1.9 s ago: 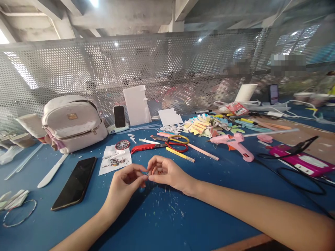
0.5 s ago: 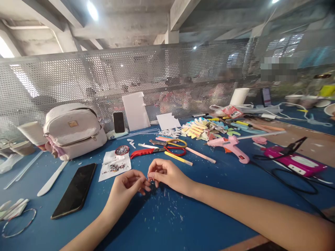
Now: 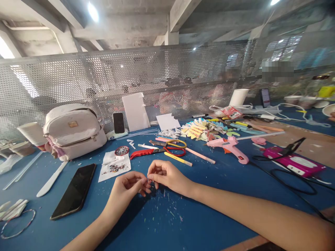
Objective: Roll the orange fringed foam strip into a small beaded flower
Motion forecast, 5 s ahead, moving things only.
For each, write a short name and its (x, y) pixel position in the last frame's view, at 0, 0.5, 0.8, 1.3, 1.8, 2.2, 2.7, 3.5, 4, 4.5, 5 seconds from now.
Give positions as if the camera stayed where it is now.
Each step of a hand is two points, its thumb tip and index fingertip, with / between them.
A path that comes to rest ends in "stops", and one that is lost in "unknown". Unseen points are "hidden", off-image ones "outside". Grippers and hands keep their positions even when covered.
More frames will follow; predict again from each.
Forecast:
pink hot glue gun: (229, 144) (229, 144) (229, 144) (229, 144) (229, 144) (229, 144) (229, 144) (229, 144) (229, 144) (219, 139) (176, 162)
right hand: (147, 176)/(151, 177) (148, 172)/(152, 174) (149, 169)/(153, 171) (145, 182)/(147, 178) (148, 178)/(149, 179) (147, 178)/(150, 180) (148, 177)/(150, 179) (149, 176)/(148, 170) (239, 155)/(244, 155) (216, 147)/(217, 151) (177, 172)/(182, 176)

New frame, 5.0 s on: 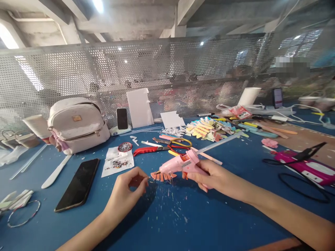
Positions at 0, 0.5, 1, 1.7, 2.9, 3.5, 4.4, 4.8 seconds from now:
right hand: (184, 173)/(188, 177) (180, 173)/(182, 178) (179, 172)/(182, 177) (178, 172)/(183, 177) (178, 171)/(188, 179) (179, 169)/(189, 178) (177, 170)/(187, 178) (180, 165)/(186, 172)

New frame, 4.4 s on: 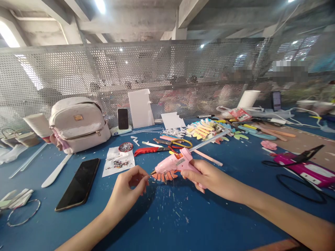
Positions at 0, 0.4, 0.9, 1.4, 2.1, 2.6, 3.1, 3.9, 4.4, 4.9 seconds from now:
pink hot glue gun: (181, 162) (181, 159) (180, 160) (180, 159) (201, 141) (227, 143) (228, 147) stops
small beaded wire piece: (150, 175) (149, 174) (148, 172) (148, 173) (145, 169) (147, 170) (148, 170) (150, 174) stops
left hand: (149, 176)/(148, 182) (148, 175)/(147, 181) (148, 170)/(145, 178) (149, 171)/(146, 179) (145, 168)/(144, 175) (147, 168)/(145, 176) (148, 169)/(146, 177) (150, 172)/(148, 179) stops
right hand: (179, 170)/(188, 178) (182, 165)/(187, 173) (181, 167)/(187, 176) (180, 166)/(185, 175) (196, 147)/(205, 155) (220, 148)/(231, 156) (237, 164)/(237, 160) (151, 177)/(153, 174) (152, 173)/(155, 173) (152, 172)/(155, 173)

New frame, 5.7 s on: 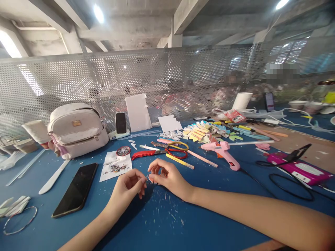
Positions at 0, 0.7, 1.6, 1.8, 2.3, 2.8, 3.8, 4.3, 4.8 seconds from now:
right hand: (149, 176)/(150, 172) (149, 175)/(151, 176) (149, 175)/(151, 178) stops

